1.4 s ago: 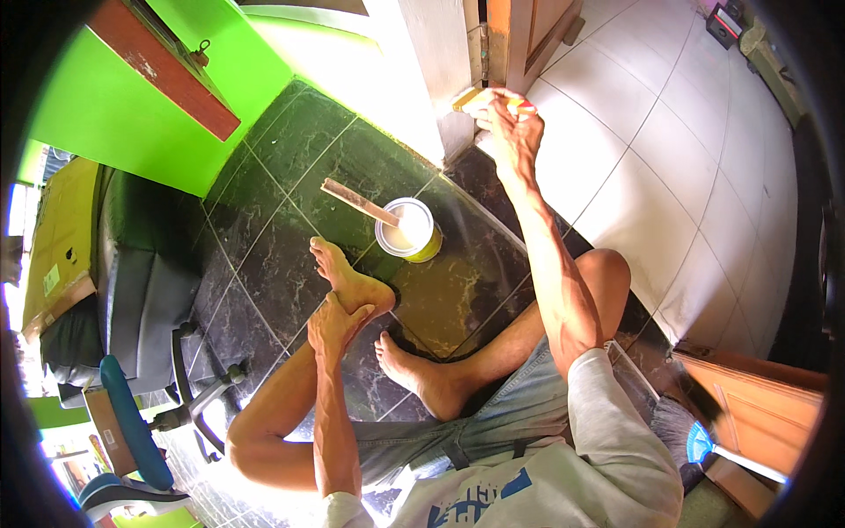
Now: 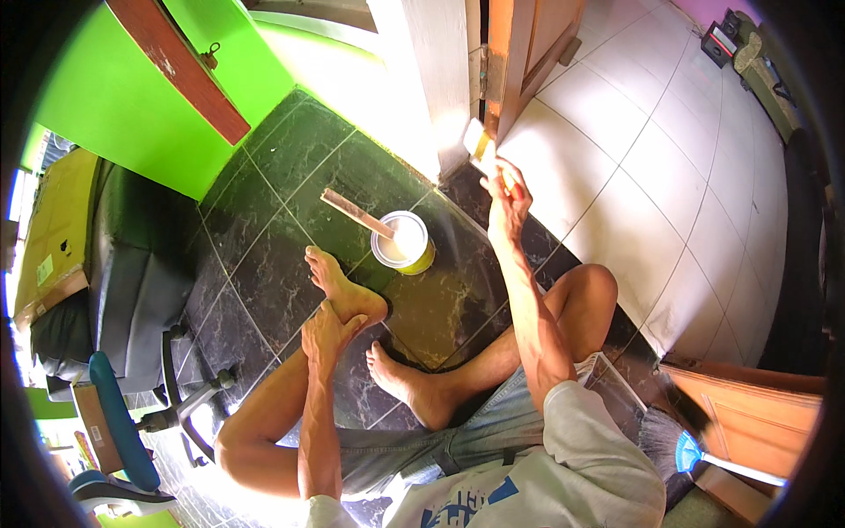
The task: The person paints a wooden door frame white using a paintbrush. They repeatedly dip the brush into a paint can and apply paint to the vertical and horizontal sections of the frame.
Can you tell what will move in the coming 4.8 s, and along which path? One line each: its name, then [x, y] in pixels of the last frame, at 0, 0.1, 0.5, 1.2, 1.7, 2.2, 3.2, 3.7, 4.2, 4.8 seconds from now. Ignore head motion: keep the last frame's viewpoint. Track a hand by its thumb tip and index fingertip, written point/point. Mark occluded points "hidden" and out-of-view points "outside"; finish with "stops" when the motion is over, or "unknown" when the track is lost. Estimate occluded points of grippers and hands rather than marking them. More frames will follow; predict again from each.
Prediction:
yellow paintbrush with red tip: [488, 158] [492, 147] [482, 135] [517, 78] [498, 168] outside [412, 244] stops
left hand: [366, 319]/[331, 315] [367, 318]/[332, 314] [369, 316]/[335, 311] [368, 318]/[337, 313] [373, 316]/[339, 311] [374, 315]/[342, 309] [377, 312]/[346, 310] [385, 345]/[365, 338] [373, 394]/[367, 392] [298, 356]/[305, 338]
right hand: [492, 171]/[493, 161] [493, 159]/[493, 148] [480, 162]/[481, 151] [534, 83]/[529, 77] [509, 164]/[508, 160] outside [444, 280]/[412, 251] [545, 327]/[548, 296] [553, 371]/[544, 361] [510, 395]/[537, 374]

